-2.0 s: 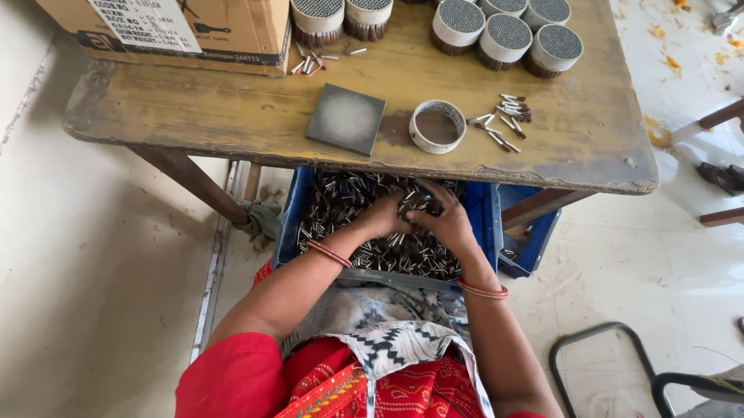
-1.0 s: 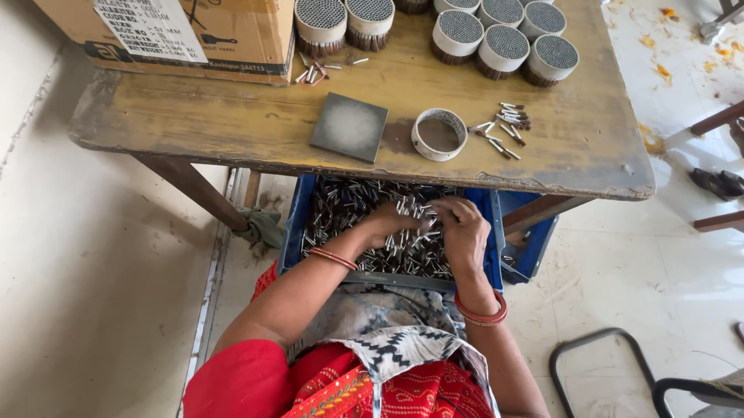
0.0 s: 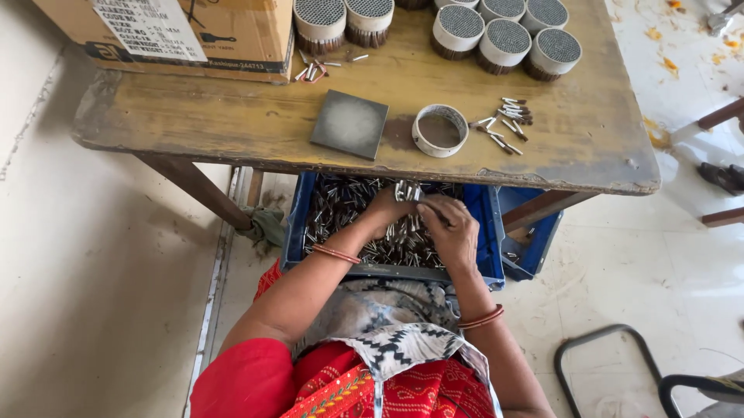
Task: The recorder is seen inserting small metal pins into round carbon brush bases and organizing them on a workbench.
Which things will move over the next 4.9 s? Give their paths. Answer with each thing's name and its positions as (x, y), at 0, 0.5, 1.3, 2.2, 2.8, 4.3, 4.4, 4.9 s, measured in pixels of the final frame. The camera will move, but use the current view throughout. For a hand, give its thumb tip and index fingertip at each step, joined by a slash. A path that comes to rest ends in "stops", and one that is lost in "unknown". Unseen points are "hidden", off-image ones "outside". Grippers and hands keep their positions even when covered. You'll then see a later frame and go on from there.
left hand: (419, 203)/(420, 196) (421, 198)/(425, 203) (421, 190)/(426, 199) (423, 209)/(425, 204) (412, 188)/(416, 190) (422, 215)/(422, 200) (420, 224)/(422, 201) (420, 191)/(423, 196)
right hand: (420, 209)/(425, 197) (428, 207)/(428, 196) (417, 214)/(418, 201) (435, 206)/(435, 196) (395, 240)/(402, 199) (417, 210)/(430, 187) (413, 213)/(418, 194) (418, 213)/(416, 203)

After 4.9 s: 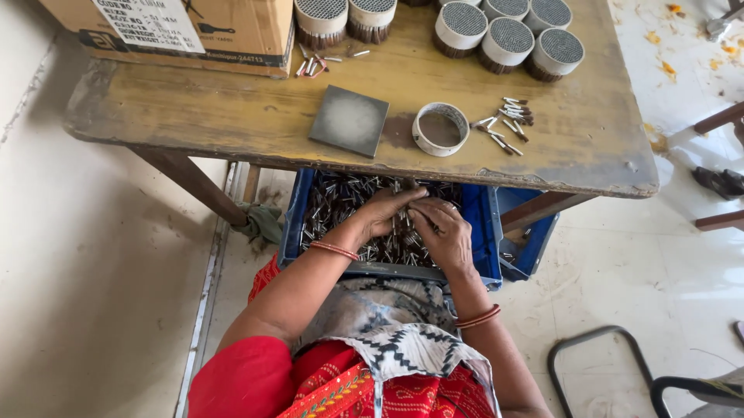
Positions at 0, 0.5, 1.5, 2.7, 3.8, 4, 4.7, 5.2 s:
left hand: (423, 189)/(426, 194) (423, 208)/(416, 202) (423, 216)/(422, 200) (423, 202)/(426, 195) (419, 195)/(422, 191) (421, 223)/(428, 208) (421, 195)/(423, 193) (423, 210)/(422, 199)
right hand: (421, 211)/(420, 201) (433, 208)/(430, 198) (416, 209)/(413, 200) (401, 224)/(421, 186) (395, 228)/(408, 192) (395, 232)/(408, 185) (421, 208)/(424, 200) (434, 207)/(435, 198)

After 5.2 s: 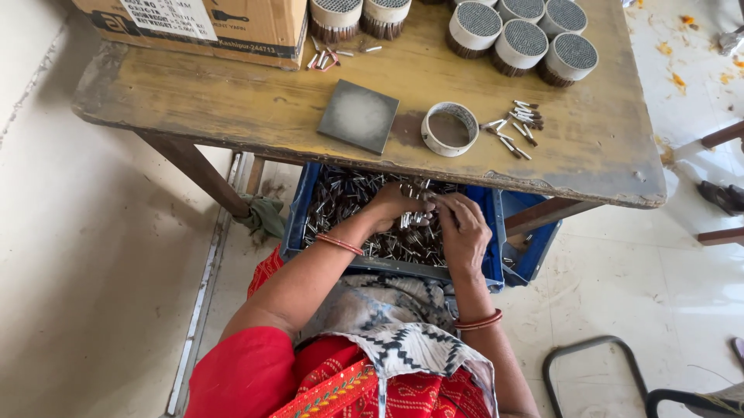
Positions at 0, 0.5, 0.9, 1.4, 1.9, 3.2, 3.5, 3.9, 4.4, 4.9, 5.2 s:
left hand: (430, 209)/(428, 198) (429, 223)/(436, 207) (426, 211)/(425, 198) (432, 216)/(428, 198) (428, 204)/(434, 191) (431, 200)/(432, 192) (436, 217)/(433, 200) (430, 223)/(439, 208) (426, 209)/(424, 198) (434, 203)/(435, 196) (427, 196)/(431, 187)
right hand: (442, 207)/(443, 198) (405, 226)/(418, 186) (434, 208)/(433, 198) (436, 203)/(440, 193) (401, 230)/(424, 183) (435, 205)/(438, 196) (450, 201)/(452, 195) (404, 230)/(416, 182) (424, 210)/(424, 200) (446, 205)/(444, 194) (407, 222)/(427, 186)

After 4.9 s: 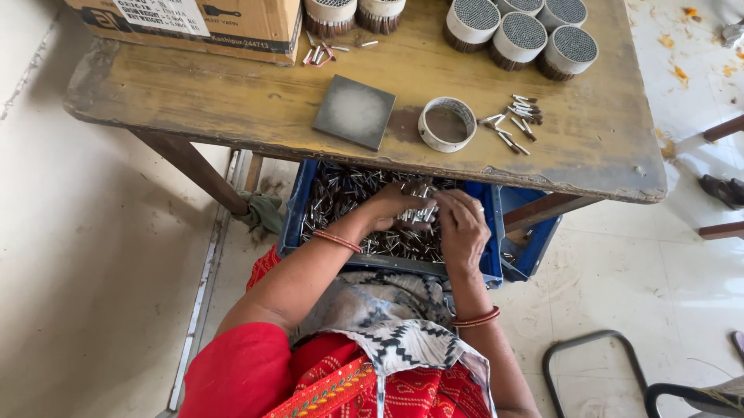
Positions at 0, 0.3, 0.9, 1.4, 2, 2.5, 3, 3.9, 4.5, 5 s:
left hand: (429, 203)/(430, 195) (423, 196)/(426, 187) (431, 220)/(429, 198) (431, 218)/(430, 194) (423, 206)/(423, 195) (429, 208)/(425, 191) (429, 217)/(435, 201) (421, 215)/(421, 197) (426, 193)/(428, 189) (428, 198)/(430, 190)
right hand: (441, 205)/(438, 194) (403, 223)/(421, 186) (436, 199)/(438, 191) (431, 203)/(436, 190) (426, 208)/(428, 200) (430, 204)/(436, 192) (404, 227)/(428, 182) (419, 207)/(421, 195) (423, 209)/(428, 201) (437, 204)/(440, 199)

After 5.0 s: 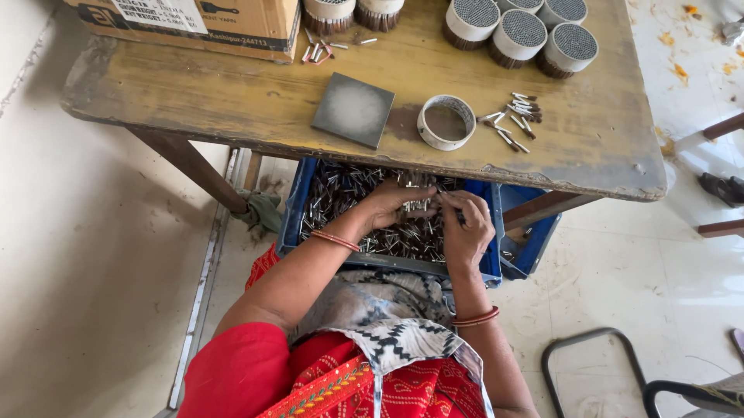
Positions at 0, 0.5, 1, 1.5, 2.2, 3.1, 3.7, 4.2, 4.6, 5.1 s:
bunch of small metal-ferrule brush tips: (417, 196) (426, 203) (426, 200) (423, 205) (420, 206) (414, 196) (413, 206) (416, 205) (431, 198) (433, 207)
left hand: (430, 195)/(431, 186) (435, 221)/(444, 205) (438, 218)/(445, 200) (432, 224)/(438, 200) (419, 214)/(431, 200) (429, 190)/(430, 183) (427, 223)/(440, 210) (429, 220)/(439, 205) (431, 216)/(430, 187) (439, 226)/(445, 189)
right hand: (439, 201)/(442, 196) (445, 198)/(444, 193) (447, 195)/(439, 190) (437, 198)/(438, 191) (408, 212)/(420, 185) (417, 213)/(430, 194) (401, 227)/(417, 181) (403, 226)/(419, 179) (429, 201)/(436, 188) (443, 198)/(443, 195)

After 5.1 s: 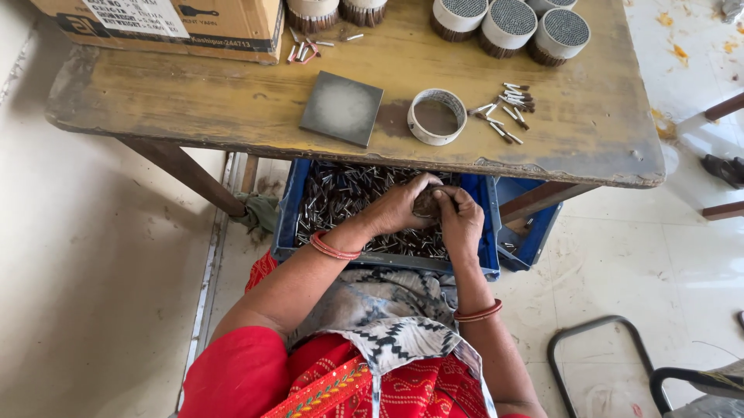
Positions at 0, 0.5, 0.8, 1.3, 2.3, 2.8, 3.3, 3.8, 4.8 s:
bunch of small metal-ferrule brush tips: (428, 202) (425, 193) (411, 191) (412, 189) (410, 202) (424, 203) (428, 207) (425, 196) (417, 187)
left hand: (434, 221)/(438, 184) (436, 214)/(438, 187) (424, 187)/(426, 176) (425, 199)/(418, 187) (424, 217)/(435, 204) (428, 217)/(430, 184) (431, 230)/(445, 177) (425, 214)/(431, 171) (427, 196)/(429, 182)
right hand: (438, 193)/(437, 190) (454, 188)/(455, 186) (426, 198)/(431, 192) (422, 201)/(425, 193) (401, 221)/(412, 176) (425, 198)/(430, 191) (433, 193)/(436, 194) (416, 205)/(420, 198) (437, 192)/(444, 184)

